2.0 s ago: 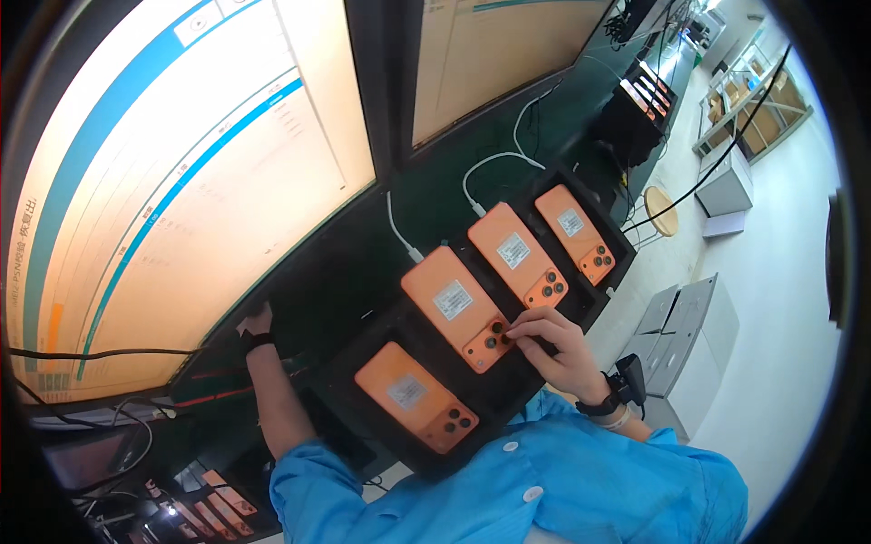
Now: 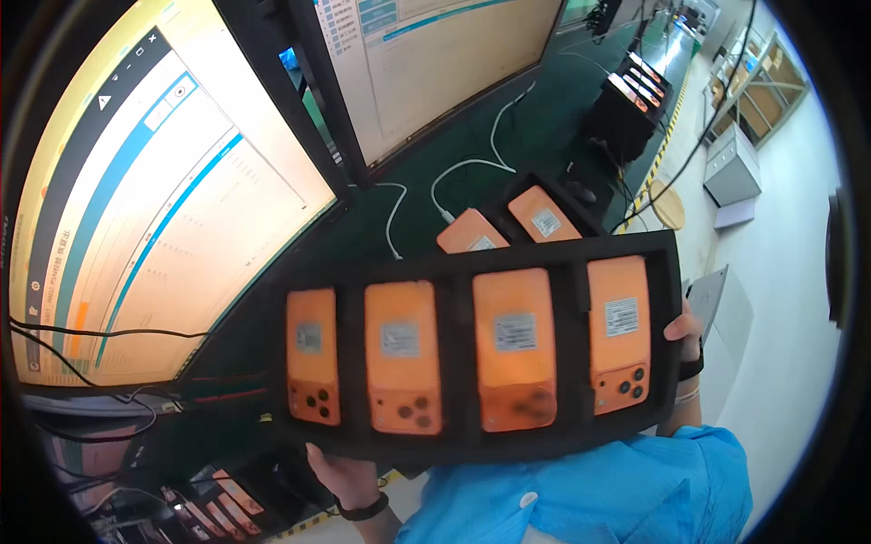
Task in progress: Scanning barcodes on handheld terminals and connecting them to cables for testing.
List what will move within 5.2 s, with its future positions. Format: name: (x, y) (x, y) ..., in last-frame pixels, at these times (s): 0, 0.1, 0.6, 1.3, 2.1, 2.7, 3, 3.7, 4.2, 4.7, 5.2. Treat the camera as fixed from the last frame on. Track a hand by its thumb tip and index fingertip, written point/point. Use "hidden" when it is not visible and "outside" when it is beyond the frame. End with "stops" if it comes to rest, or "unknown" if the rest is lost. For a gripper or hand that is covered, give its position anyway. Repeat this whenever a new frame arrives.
black foam tray of orange phones: (470, 350) (487, 350) (493, 325) (447, 318) hidden hidden hidden hidden hidden hidden hidden
orange phone: (619, 330) (628, 300) (581, 241) (495, 284) hidden hidden hidden hidden hidden hidden hidden
black barcode scanner: hidden hidden hidden hidden (660, 119) (660, 119) (656, 115) (648, 106) (642, 101) (657, 88) (658, 68)
white charging cable: hidden hidden hidden hidden (648, 44) (648, 44) (634, 41) (643, 47) (648, 86) (652, 66) (682, 65)
left hand: (302, 442)/(312, 407) (357, 490)/(334, 437) (444, 494)/(427, 479) (528, 375)/(525, 375) (651, 201)/(650, 205) (639, 97)/(638, 101) (637, 87)/(635, 89) (635, 92)/(613, 70) (634, 92)/(612, 70) unknown
right hand: (668, 332)/(637, 282) (674, 292)/(638, 252) (610, 219)/(580, 189) (655, 258)/(644, 238) (704, 175)/(697, 172) (672, 106)/(666, 106) (627, 58)/(625, 59) (630, 56)/(630, 61) (632, 112)/(636, 107) (652, 99)/(654, 93) (657, 82)/(649, 71)

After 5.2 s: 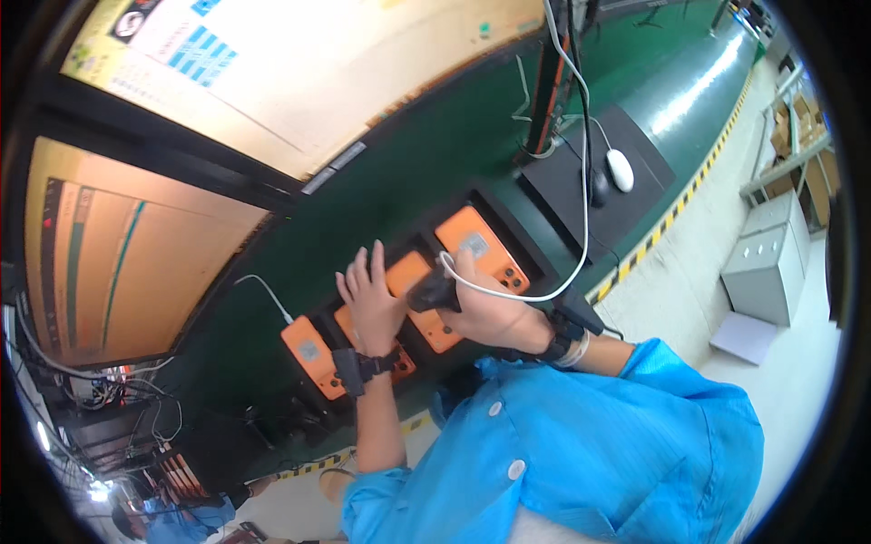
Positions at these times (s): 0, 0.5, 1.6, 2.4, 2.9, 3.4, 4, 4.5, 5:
orange phone: (423, 302) (423, 302) (423, 302) (428, 312) (436, 325) (421, 319) (410, 273) stops
black barcode scanner: (438, 292) (430, 299) (530, 195) (512, 226) (512, 226) hidden hidden hidden hidden
black barcode scanner: (300, 418) (300, 418) (300, 418) (300, 418) (300, 418) (300, 418) (356, 374) (322, 391) (305, 390)
white charging cable: (538, 298) (536, 300) (544, 220) (468, 222) (508, 329) (477, 306) (406, 172) stops
white charging cable: (265, 288) (265, 288) (265, 288) (265, 288) (265, 288) (265, 288) (265, 288) (277, 275) (245, 293)
left hand: (421, 286)/(376, 247) (406, 286)/(379, 247) (425, 282)/(402, 263) (421, 295)/(415, 283) (429, 312)/(415, 304) (364, 346)/(350, 329) (375, 389)/(363, 385) (341, 403)/(328, 399) (322, 401)/(325, 401)
right hand: (443, 316)/(447, 269) (438, 317)/(439, 276) (533, 209)/(543, 186) (521, 188)/(511, 188) (407, 304)/(403, 296) (400, 301)/(392, 288) (295, 328)/(305, 309) (296, 283)/(305, 277) (314, 329)/(305, 293)

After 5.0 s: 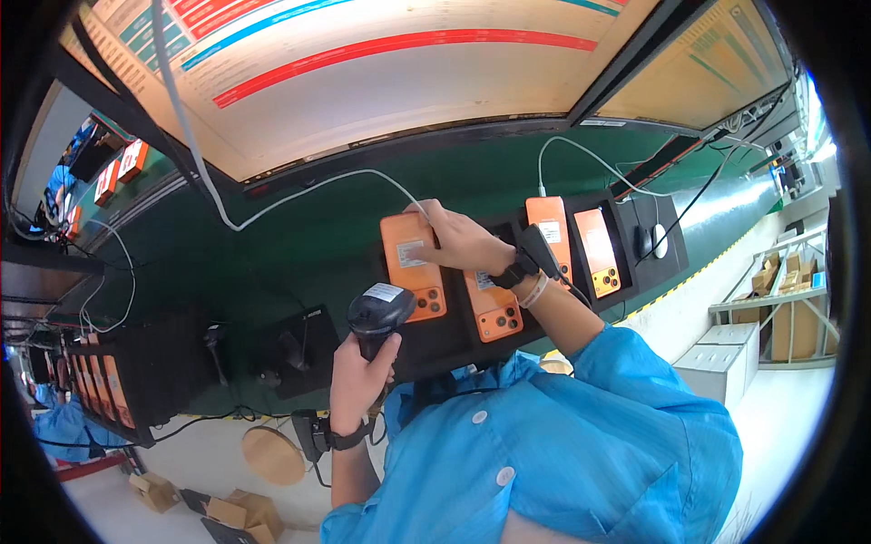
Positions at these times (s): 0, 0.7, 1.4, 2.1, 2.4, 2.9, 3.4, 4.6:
orange phone: (412, 267) (412, 267) (412, 267) (412, 267) (412, 267) (412, 267) (412, 267) (421, 290)
black barcode scanner: (377, 320) (399, 297) (403, 298) (396, 302) (395, 297) (393, 298) (377, 296) (353, 305)
white charging cable: (361, 173) (403, 187) (400, 183) (396, 174) (377, 175) (375, 174) (371, 173) (431, 188)
left hand: (398, 339)/(387, 342) (419, 313)/(410, 314) (420, 315)/(406, 308) (420, 320)/(407, 314) (421, 317)/(406, 309) (421, 317)/(406, 309) (404, 314)/(397, 322) (354, 306)/(346, 297)
right hand: (413, 253)/(417, 210) (416, 244)/(417, 215) (413, 254)/(417, 211) (412, 249)/(417, 211) (410, 252)/(420, 219) (410, 246)/(415, 216) (408, 249)/(414, 218) (412, 225)/(409, 239)

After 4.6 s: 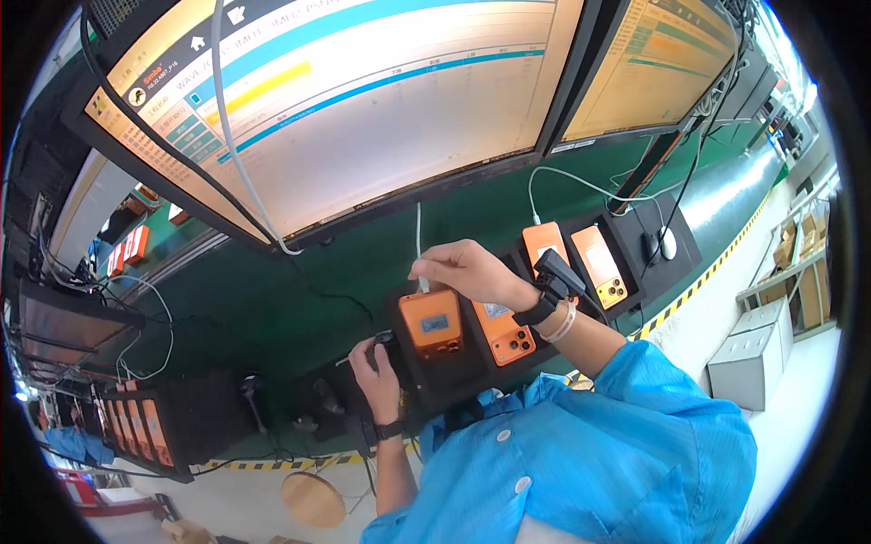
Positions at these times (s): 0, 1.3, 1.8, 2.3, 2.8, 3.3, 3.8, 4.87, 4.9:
orange phone: (431, 322) (431, 331) (429, 332) (423, 298) (433, 293) stops
white charging cable: (419, 234) (428, 250) (419, 255) (344, 243) (344, 313) hidden hidden hidden hidden
left hand: (379, 348)/(371, 341) (421, 350)/(412, 341) (418, 359)/(406, 351) (451, 478)/(450, 479) (419, 513)/(420, 514) outside (219, 539)/(223, 536) (125, 427)/(120, 413) (125, 426)/(120, 411)
right hand: (417, 267)/(417, 280) (426, 298)/(423, 289) (430, 310)/(422, 293) (418, 261)/(410, 233) (342, 542)/(339, 535) (123, 421)/(131, 408) (146, 349)/(158, 347) (137, 390)/(142, 386) (138, 391)/(142, 387)

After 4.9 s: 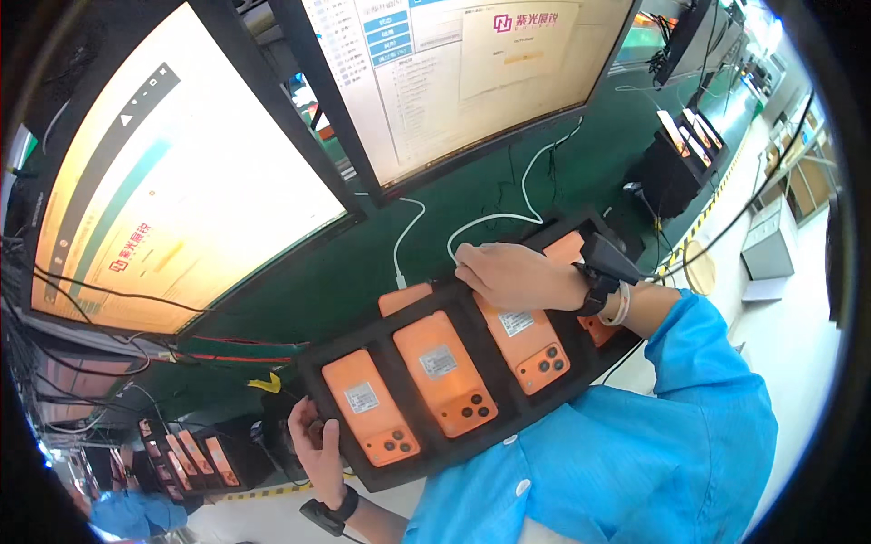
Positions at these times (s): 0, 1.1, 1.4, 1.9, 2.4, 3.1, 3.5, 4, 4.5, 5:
black foam tray of orange phones: (478, 354) (476, 354) (477, 356) (445, 350) stops
orange phone: (582, 283) (578, 266) (579, 273) (561, 281) (542, 280) (542, 280) (542, 280) (542, 280) (542, 280) (552, 282)
black barcode scanner: hidden hidden hidden hidden hidden (585, 252) (583, 275) (598, 224) (530, 264) (588, 247)
white charging cable: (504, 215) (464, 221) (473, 243) (589, 163) (567, 171) (600, 192) (609, 222) (588, 168) (542, 200) (592, 188)
white charging cable: (406, 234) (379, 232) (371, 242) (573, 144) (418, 216) stops
left hand: (331, 425)/(305, 401) (328, 376)/(306, 344) (317, 374)/(307, 347) (288, 372)/(283, 346) (374, 323)/(362, 290) (515, 275)/(484, 218) (522, 260)/(488, 220) (528, 259)/(492, 213) (535, 300)/(515, 283) (538, 269)/(520, 257)
right hand: (463, 275)/(474, 263) (384, 265)/(398, 270) (377, 298)/(390, 294) (620, 201)/(611, 209) (551, 211)/(546, 214) (592, 276)/(601, 265) (610, 312)/(629, 292) (608, 260)/(622, 250) (533, 281)/(539, 272) (577, 215)/(569, 215)

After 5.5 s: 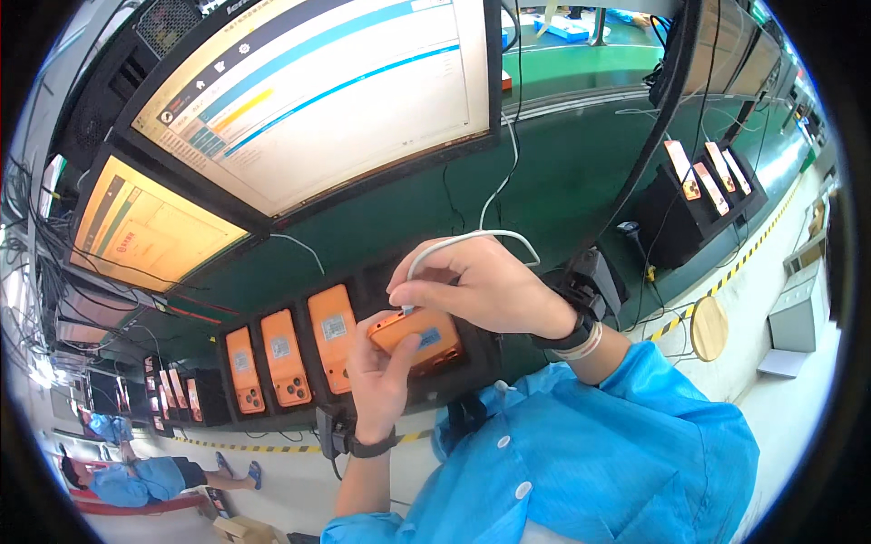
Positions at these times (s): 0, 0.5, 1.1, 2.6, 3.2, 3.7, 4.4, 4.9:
orange phone: (418, 339) (405, 353) (423, 285) (398, 290) stops
black barcode scanner: hidden hidden hidden hidden (185, 378) (193, 386) (203, 397) (201, 384)
white charging cable: (497, 234) (466, 266) (411, 189) stops
white charging cable: (302, 245) (302, 245) (302, 245) (105, 336) (155, 326) (197, 336) (210, 334) (228, 320)
left hand: (414, 340)/(395, 312) (416, 357)/(401, 326) (218, 388)/(223, 382) (184, 355)/(210, 356) (215, 337)/(220, 324) (328, 381)/(331, 379) (225, 416)/(233, 409) (214, 399)/(228, 400)
right hand: (403, 297)/(403, 297) (388, 345)/(394, 328) (407, 246)/(411, 211) (180, 328)/(183, 320) (232, 363)/(229, 368) (250, 360)/(244, 330) (257, 354)/(247, 334) (250, 349)/(251, 337)

